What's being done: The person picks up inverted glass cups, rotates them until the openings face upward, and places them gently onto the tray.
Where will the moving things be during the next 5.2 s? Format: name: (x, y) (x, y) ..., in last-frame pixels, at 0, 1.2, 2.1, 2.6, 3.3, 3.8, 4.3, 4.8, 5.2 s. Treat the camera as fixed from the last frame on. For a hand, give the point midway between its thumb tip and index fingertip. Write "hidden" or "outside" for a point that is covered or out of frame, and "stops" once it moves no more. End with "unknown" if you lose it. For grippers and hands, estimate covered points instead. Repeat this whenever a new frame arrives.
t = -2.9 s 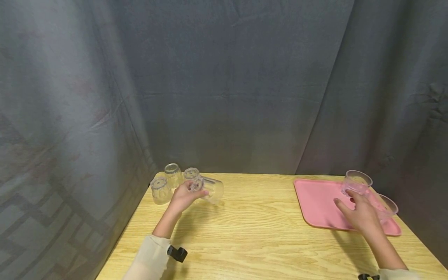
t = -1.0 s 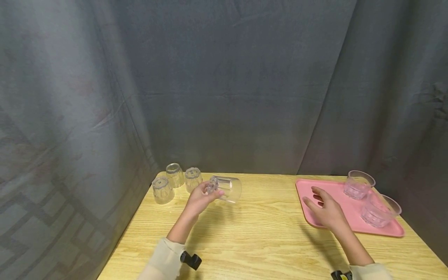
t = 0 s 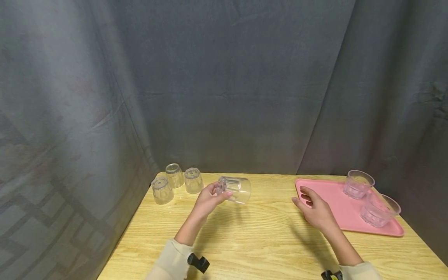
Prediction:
clear faceted glass cup: (234, 189) (246, 190) (257, 190) (262, 190) (271, 189) (278, 189) (285, 188) (292, 187) (295, 186)
left hand: (227, 189) (239, 190) (249, 191) (255, 191) (265, 190) (273, 190) (282, 191) (288, 191) (292, 192)
right hand: (301, 194) (290, 193) (283, 192) (282, 191) (284, 190) (290, 189) (296, 188) (303, 185) (309, 184)

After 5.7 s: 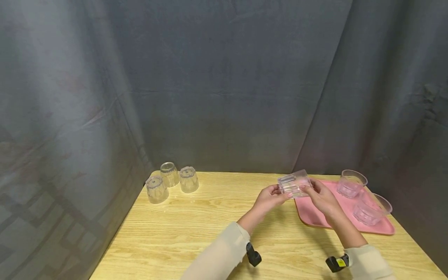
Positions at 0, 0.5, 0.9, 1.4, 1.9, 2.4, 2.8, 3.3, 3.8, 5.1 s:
clear faceted glass cup: (295, 184) (302, 184) (306, 183) (311, 183) (314, 182) (315, 181) (317, 181) (321, 182) stops
left hand: (291, 193) (297, 197) (299, 204) (303, 212) (304, 214) stops
right hand: (309, 182) (317, 181) (321, 180) (325, 180) (327, 180) (327, 179) (328, 179) (332, 180) stops

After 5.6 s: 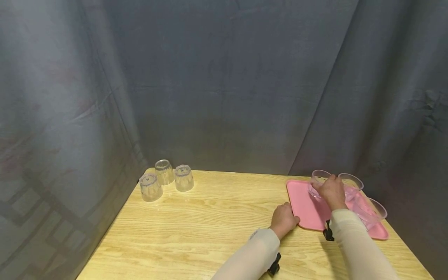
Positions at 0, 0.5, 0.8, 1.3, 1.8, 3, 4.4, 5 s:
left hand: (299, 219) (299, 219) (299, 219) (300, 219) (299, 219) (272, 213) (238, 196) (224, 193)
right hand: (329, 181) (331, 182) (330, 179) (326, 176) (324, 178) (311, 185) (296, 193) (288, 194)

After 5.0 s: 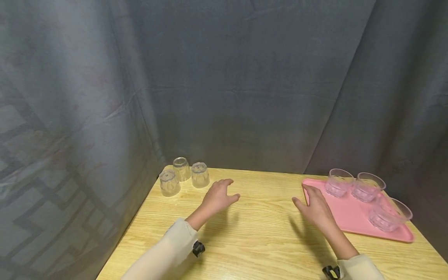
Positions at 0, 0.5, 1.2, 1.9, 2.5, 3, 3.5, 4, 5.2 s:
left hand: (239, 189) (227, 187) (211, 184) (201, 182) (188, 178) (180, 175) (173, 175) (170, 175) (167, 177)
right hand: (302, 193) (296, 194) (289, 194) (281, 192) (273, 192) (265, 192) unknown

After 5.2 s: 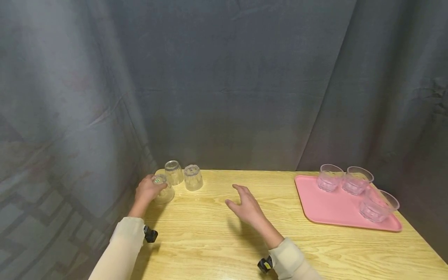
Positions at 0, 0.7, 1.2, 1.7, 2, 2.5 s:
clear faceted glass cup: (163, 188) (169, 191) (177, 189) (183, 188) (187, 187) (196, 187)
left hand: (159, 182) (161, 182) (170, 182) (174, 182) (177, 182) (186, 182)

